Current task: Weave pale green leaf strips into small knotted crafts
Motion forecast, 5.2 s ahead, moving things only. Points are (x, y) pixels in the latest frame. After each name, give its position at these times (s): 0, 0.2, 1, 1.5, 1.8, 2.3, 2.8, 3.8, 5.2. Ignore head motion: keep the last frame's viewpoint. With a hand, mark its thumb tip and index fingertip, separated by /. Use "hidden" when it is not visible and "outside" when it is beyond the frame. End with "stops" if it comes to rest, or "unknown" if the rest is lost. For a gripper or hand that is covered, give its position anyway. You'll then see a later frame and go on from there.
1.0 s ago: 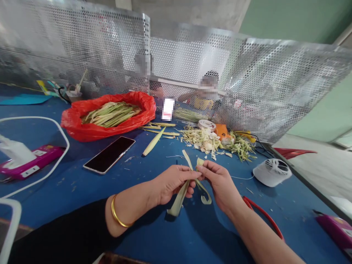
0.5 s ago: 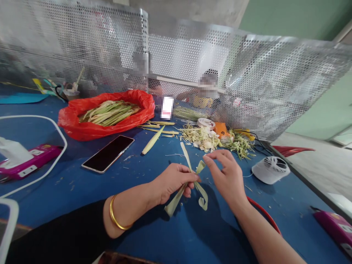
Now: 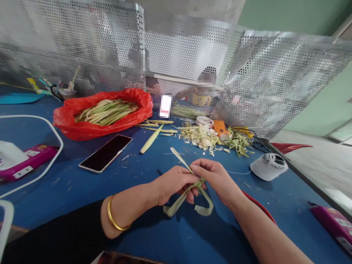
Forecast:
pale green knotted leaf strips: (199, 182) (199, 188) (189, 155) (188, 156) (187, 155) (187, 160) (186, 157) (185, 161) (194, 174)
left hand: (201, 180)/(205, 188) (203, 185)/(206, 194) (197, 160)/(196, 157) (197, 160)/(194, 157) (194, 159)/(193, 155) (195, 159)/(190, 165) (188, 151)/(190, 159) (189, 160)/(191, 161) (200, 176)/(196, 178)
right hand: (190, 165)/(192, 172) (189, 171)/(193, 175) (188, 168)/(191, 175) (192, 172)/(194, 182) (198, 164)/(199, 170) (199, 164)/(198, 171) (201, 162)/(200, 168) (201, 163)/(199, 170) (195, 164)/(201, 173)

